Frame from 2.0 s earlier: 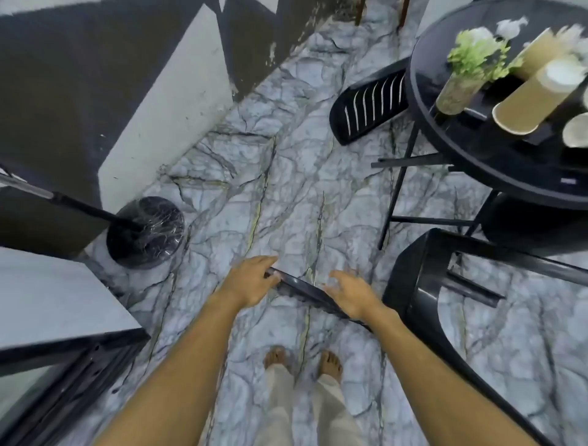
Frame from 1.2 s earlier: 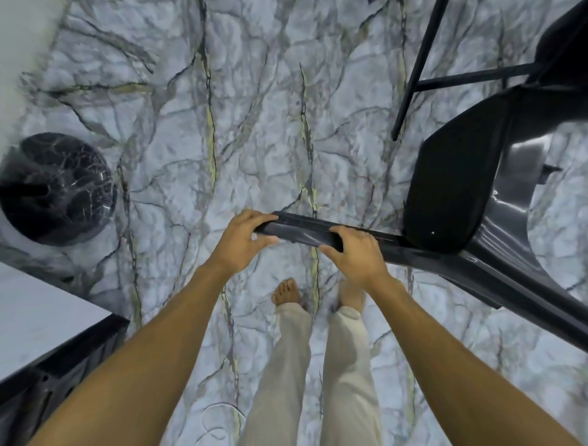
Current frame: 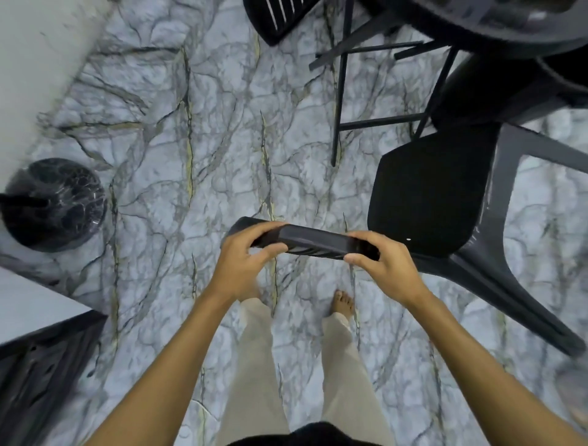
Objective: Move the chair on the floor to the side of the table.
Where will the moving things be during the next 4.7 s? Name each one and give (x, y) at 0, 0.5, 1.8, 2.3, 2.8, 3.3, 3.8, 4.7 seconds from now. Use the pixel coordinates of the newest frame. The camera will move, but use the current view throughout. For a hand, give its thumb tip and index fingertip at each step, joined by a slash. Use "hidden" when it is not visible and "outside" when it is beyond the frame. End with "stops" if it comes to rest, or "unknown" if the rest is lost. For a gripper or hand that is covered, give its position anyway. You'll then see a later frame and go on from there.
black plastic chair: (427, 230) outside outside outside outside outside outside outside
left hand: (285, 243)/(287, 224) (491, 305)/(483, 275) outside outside outside outside outside outside
right hand: (343, 256)/(343, 239) (498, 305)/(487, 278) outside outside unknown

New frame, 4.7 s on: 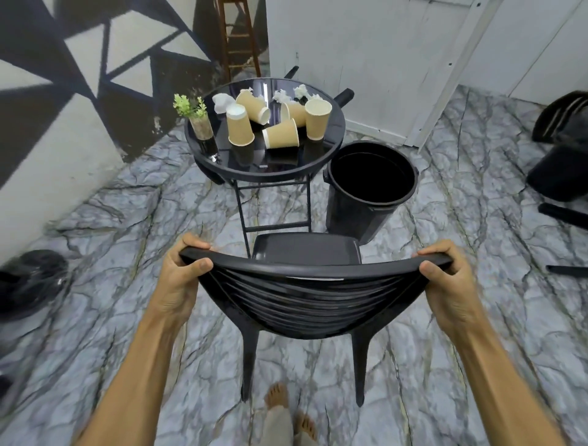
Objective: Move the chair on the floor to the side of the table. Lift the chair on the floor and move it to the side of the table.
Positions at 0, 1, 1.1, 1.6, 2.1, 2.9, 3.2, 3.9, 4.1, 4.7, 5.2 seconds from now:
black plastic chair: (306, 294) (261, 204) (262, 201) (264, 196) (271, 218) (283, 264) (284, 269) (296, 258) stops
left hand: (215, 263)/(205, 249) (185, 194)/(178, 184) (186, 190)/(178, 179) (196, 185)/(187, 178) (202, 214)/(194, 205) (210, 281)/(206, 270) (209, 283)/(206, 268) (188, 317)/(183, 289) (175, 351)/(173, 323) outside/(87, 440) outside/(40, 431)
right hand: (416, 265)/(424, 257) (338, 171)/(343, 163) (338, 166)/(342, 160) (343, 170)/(346, 162) (347, 192)/(348, 187) (362, 255)/(358, 247) (360, 257)/(356, 248) (354, 277)/(364, 251) (333, 318)/(339, 292) (204, 420)/(214, 386) (123, 400)/(140, 374)

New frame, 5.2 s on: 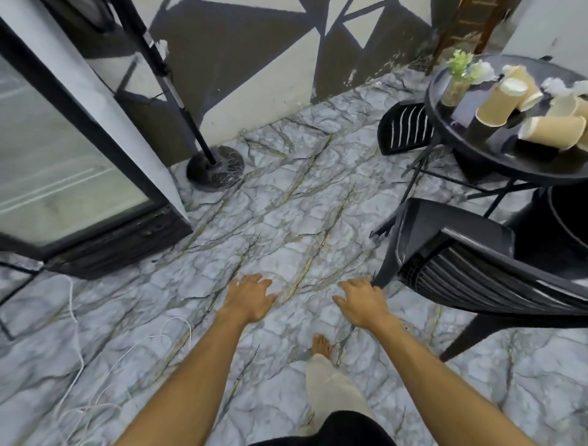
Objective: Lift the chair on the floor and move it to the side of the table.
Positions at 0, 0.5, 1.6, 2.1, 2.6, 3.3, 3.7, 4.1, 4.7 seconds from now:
left hand: (275, 291)/(270, 278) (259, 231)/(254, 225) (268, 99)/(267, 104) (289, 58)/(288, 64) (313, 25)/(311, 33) (368, 1)/(368, 9) outside/(404, 3) outside/(433, 3) (469, 11)/(471, 22)
right hand: (334, 294)/(341, 282) (306, 236)/(312, 230) (303, 109)/(310, 114) (320, 67)/(326, 74) (333, 41)/(338, 48) (384, 15)/(389, 23) (410, 9)/(414, 20) (433, 8)/(436, 19) (452, 20)/(451, 31)

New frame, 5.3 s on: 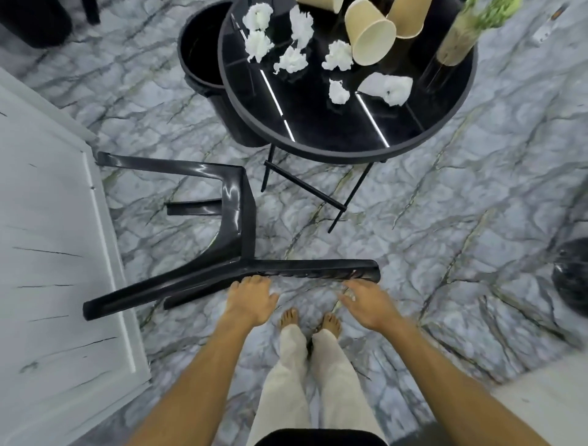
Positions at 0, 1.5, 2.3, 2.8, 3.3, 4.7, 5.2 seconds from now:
black plastic chair: (237, 248) (244, 254) (248, 259) (216, 263) (203, 269) (178, 282) (155, 284)
left hand: (276, 291)/(267, 282) (331, 273)/(327, 262) (341, 311)/(335, 291) (261, 332)/(260, 310) (311, 357)/(317, 327) (9, 402)/(25, 373) outside
right hand: (339, 293)/(343, 284) (355, 273)/(357, 261) (386, 309)/(377, 289) (351, 346)/(345, 330) (327, 357)/(328, 332) (213, 351)/(211, 315) (182, 302)/(179, 275)

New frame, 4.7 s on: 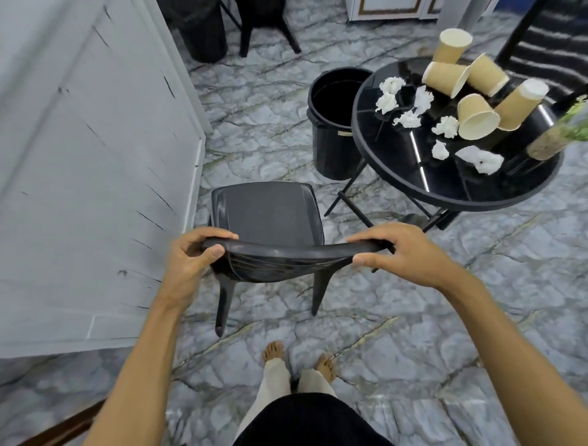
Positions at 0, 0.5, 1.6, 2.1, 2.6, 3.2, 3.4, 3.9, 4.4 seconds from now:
black plastic chair: (271, 244) (250, 240) (236, 228) (246, 222) (261, 220) (297, 234) (306, 235) (320, 222) (326, 211)
left hand: (226, 241)/(230, 233) (141, 230)/(147, 222) (112, 215)/(122, 197) (124, 195)/(128, 183) (142, 150)/(150, 141) (219, 134)/(222, 125) (240, 133)/(243, 123) (265, 117)/(271, 106) (277, 97)/(284, 92)
right hand: (353, 256)/(345, 243) (324, 232)/(321, 218) (274, 180)/(282, 169) (292, 171)/(297, 159) (299, 192)/(312, 184) (328, 247)/(342, 243) (343, 246)/(360, 245) (363, 216)/(378, 218) (376, 193)/(390, 195)

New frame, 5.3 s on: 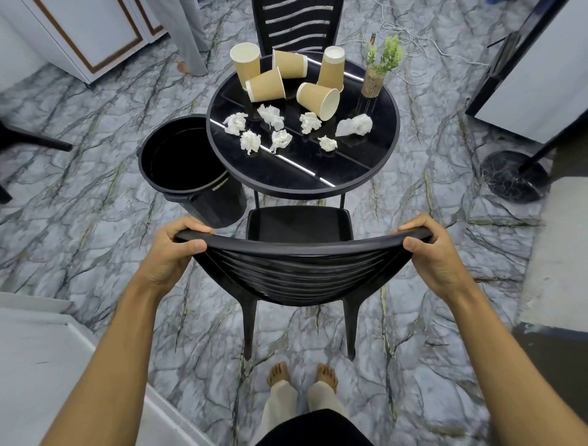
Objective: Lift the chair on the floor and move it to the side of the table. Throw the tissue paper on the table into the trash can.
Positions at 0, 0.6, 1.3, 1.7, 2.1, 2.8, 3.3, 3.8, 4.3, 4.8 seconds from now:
black plastic chair: (300, 264) (301, 288) (302, 301) stops
left hand: (207, 247)/(206, 234) (205, 329)/(207, 310) (208, 385)/(210, 358) (215, 386)/(223, 355) (193, 360)/(204, 327) (77, 323)/(88, 297) (80, 269)/(91, 250) (146, 179)/(157, 166) (208, 125)/(217, 112) (235, 132)/(248, 122)
right hand: (400, 240)/(403, 230) (404, 321)/(408, 305) (406, 371)/(406, 352) (403, 379)/(391, 357) (319, 355)/(313, 327) (145, 297)/(153, 275) (142, 250)/(151, 235) (188, 183)/(197, 176) (228, 141)/(239, 131) (237, 145)/(245, 134)

